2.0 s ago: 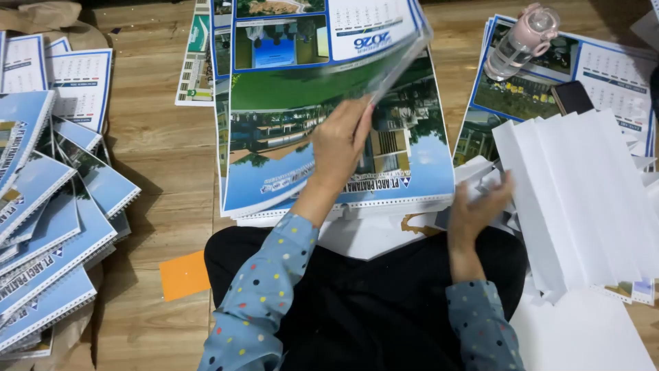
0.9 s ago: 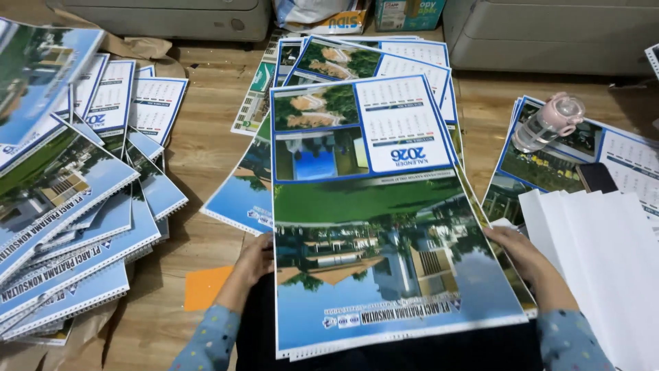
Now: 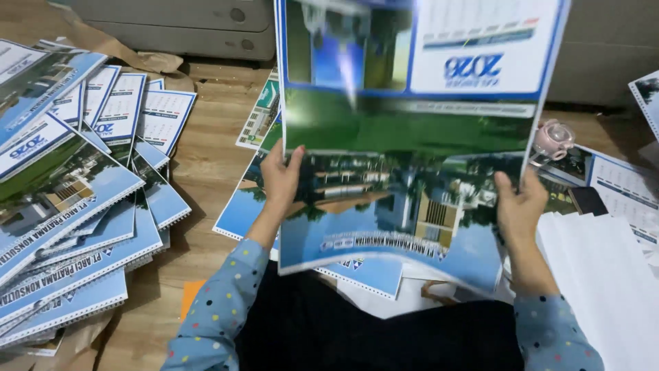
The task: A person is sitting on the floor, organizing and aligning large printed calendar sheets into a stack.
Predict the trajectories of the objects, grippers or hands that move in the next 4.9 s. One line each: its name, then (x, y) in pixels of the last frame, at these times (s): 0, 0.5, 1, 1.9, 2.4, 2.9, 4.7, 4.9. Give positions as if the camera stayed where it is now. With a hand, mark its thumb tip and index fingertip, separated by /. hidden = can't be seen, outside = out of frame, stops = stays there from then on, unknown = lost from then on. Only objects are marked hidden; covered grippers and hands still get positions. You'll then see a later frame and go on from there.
2026 calendar sheet set: (407, 113) (427, 107) (412, 104) (380, 173) (373, 158) (373, 166) stops
large pleated white paper: (608, 289) (608, 289) (608, 289) (608, 289) (608, 289) (608, 289) outside outside
left hand: (300, 146)/(298, 142) (299, 106)/(282, 93) (313, 147)/(293, 135) (295, 283)/(323, 279) (404, 261)/(407, 267) (389, 284)/(389, 286) (381, 280)/(383, 282) (381, 280)/(383, 281)
right hand: (501, 173)/(505, 166) (537, 156)/(577, 148) (482, 180)/(504, 161) (470, 217)/(476, 207) (463, 206)/(467, 196) (448, 223)/(452, 213) outside outside

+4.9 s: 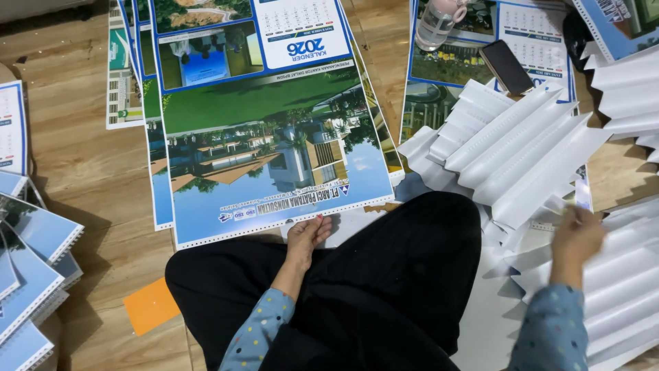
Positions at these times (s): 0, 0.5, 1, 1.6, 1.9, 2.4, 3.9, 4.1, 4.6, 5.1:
white wire binding strip: hidden hidden (307, 230) (319, 233) (343, 221) (354, 211) stops
left hand: (321, 217)/(325, 217) (326, 216)/(330, 216) (315, 222)/(320, 213) (330, 230)/(325, 218) (321, 221)/(325, 220) (332, 212)/(334, 219) (335, 210)/(340, 215) stops
right hand: (573, 211)/(568, 206) (573, 170)/(575, 169) (351, 216)/(342, 215) (356, 214)/(349, 215) (363, 210)/(355, 209) (376, 204)/(372, 206) (378, 198)/(376, 204) stops

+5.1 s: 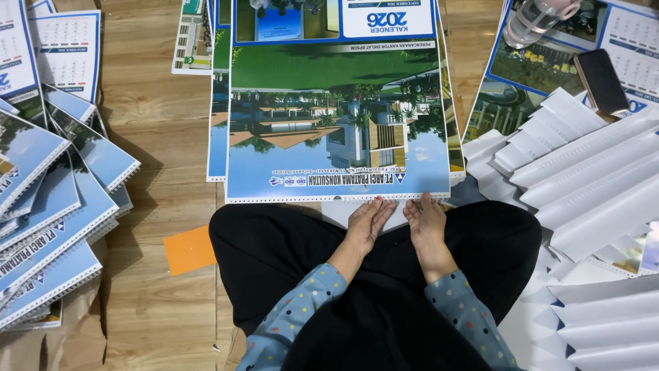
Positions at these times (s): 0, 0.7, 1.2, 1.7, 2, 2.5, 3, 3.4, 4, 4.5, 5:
left hand: (381, 196)/(383, 202) (381, 195)/(381, 201) (382, 194)/(383, 202) (382, 193)/(383, 202) (382, 195)/(383, 203) (382, 193)/(381, 203) (383, 194)/(378, 203) (382, 193)/(378, 202) (376, 194)/(376, 202) (363, 195)/(354, 205) (349, 193)/(345, 201)

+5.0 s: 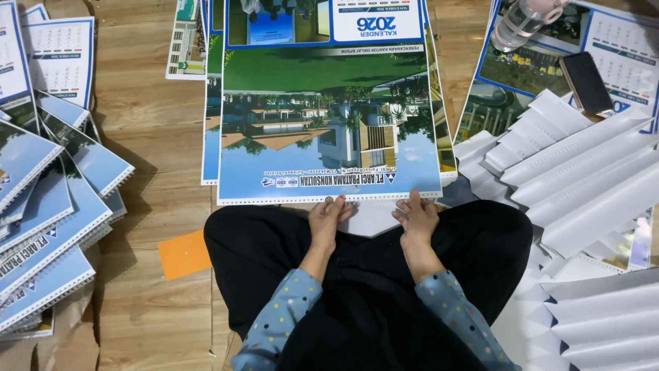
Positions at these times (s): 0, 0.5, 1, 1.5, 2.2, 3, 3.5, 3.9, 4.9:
2026 calendar sheet set: (327, 72) (358, 60) (363, 52) (363, 62) (356, 62) stops
white wire binding strip: (389, 197) (457, 146) (459, 150) (454, 158) (448, 163) stops
white wire binding strip: hidden hidden hidden hidden (350, 209) (333, 194) (326, 213) (339, 212) (337, 211)
left hand: (343, 194)/(338, 202) (327, 182)/(331, 185) (314, 194)/(318, 196) (312, 200)/(319, 201) (331, 212)/(331, 211) (313, 194)/(325, 203) (319, 198)/(330, 206) (332, 211)/(334, 213) (334, 206)/(337, 212)
right hand: (415, 189)/(414, 199) (481, 131)/(488, 137) (587, 184)/(591, 196) (619, 190)/(619, 181) (361, 208)/(357, 203) (377, 189)/(380, 197) (354, 197)/(353, 191) (365, 206)/(374, 194) (365, 198)/(361, 200)

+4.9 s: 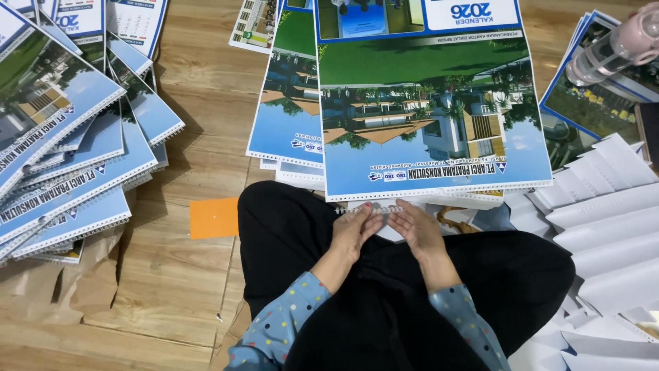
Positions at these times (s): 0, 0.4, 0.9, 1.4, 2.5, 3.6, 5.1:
white wire binding strip: (371, 209) (399, 210) (373, 205) (364, 204) (369, 199) stops
left hand: (370, 204)/(370, 210) (378, 216)/(373, 209) (352, 205)/(351, 205) (352, 197)/(356, 200) (354, 189)/(357, 199) (349, 188)/(349, 202) (355, 189)/(349, 196)
right hand: (403, 202)/(396, 203) (434, 207)/(426, 201) (401, 200)/(394, 196) (391, 198)/(385, 199) (395, 189)/(390, 200) (396, 190)/(388, 203) (396, 195)/(391, 208)

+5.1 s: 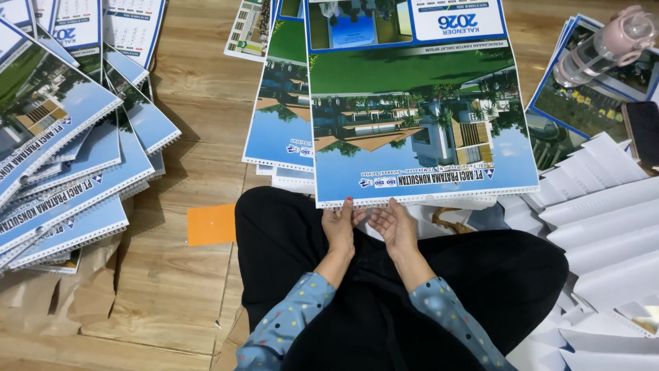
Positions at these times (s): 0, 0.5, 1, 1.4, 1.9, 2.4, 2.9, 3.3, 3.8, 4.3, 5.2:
left hand: (351, 193)/(346, 200) (349, 200)/(342, 210) (348, 199)/(341, 210) (348, 201)/(341, 212) (352, 199)/(343, 205) (353, 199)/(343, 205) (332, 199)/(339, 200) (349, 200)/(342, 205) stops
right hand: (392, 198)/(387, 211) (390, 202)/(391, 211) (404, 197)/(401, 209) (413, 198)/(407, 210) (408, 196)/(403, 208) (404, 200)/(406, 210) (412, 200)/(408, 210) (410, 201)/(408, 209) (410, 202)/(405, 209) (409, 202)/(405, 208) (419, 199)/(413, 210)

